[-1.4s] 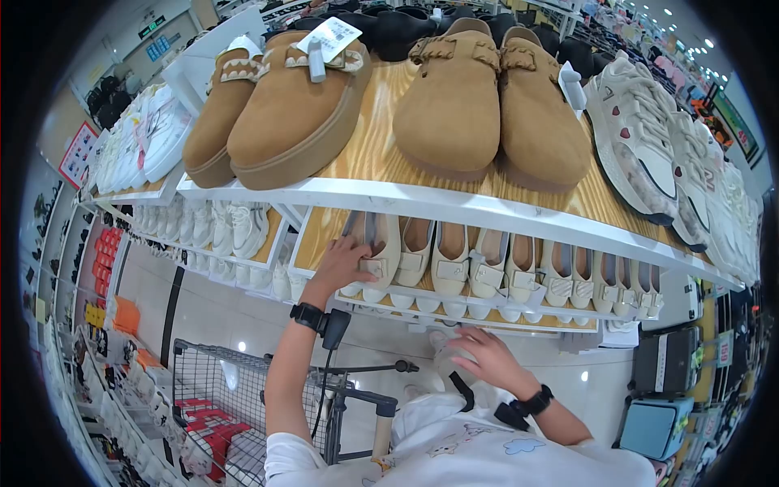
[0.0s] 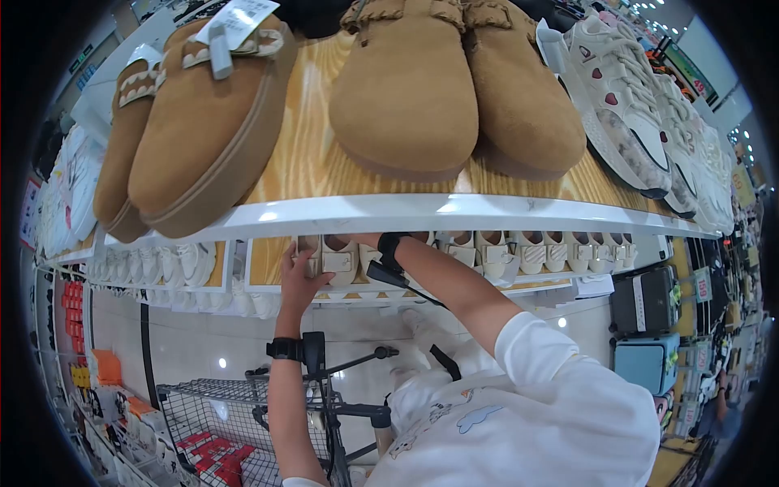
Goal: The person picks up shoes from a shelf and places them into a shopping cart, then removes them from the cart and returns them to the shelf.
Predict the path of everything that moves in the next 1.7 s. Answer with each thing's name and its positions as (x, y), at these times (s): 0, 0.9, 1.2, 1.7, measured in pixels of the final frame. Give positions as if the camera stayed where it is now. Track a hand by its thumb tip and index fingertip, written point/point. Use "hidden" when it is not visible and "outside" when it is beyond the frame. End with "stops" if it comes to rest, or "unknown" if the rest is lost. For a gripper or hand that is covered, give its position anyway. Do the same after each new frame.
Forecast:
cream flat shoe with bow: (307, 258) (322, 260) (335, 264) (335, 264)
cream flat shoe with bow: (340, 257) (364, 261) stops
left hand: (330, 276)/(312, 249) (342, 275)/(331, 240) (412, 282)/(415, 239) (488, 289)/(503, 250)
right hand: (332, 226)/(330, 222) (431, 263)/(431, 246) (498, 223)/(499, 213) (527, 214)/(527, 205)

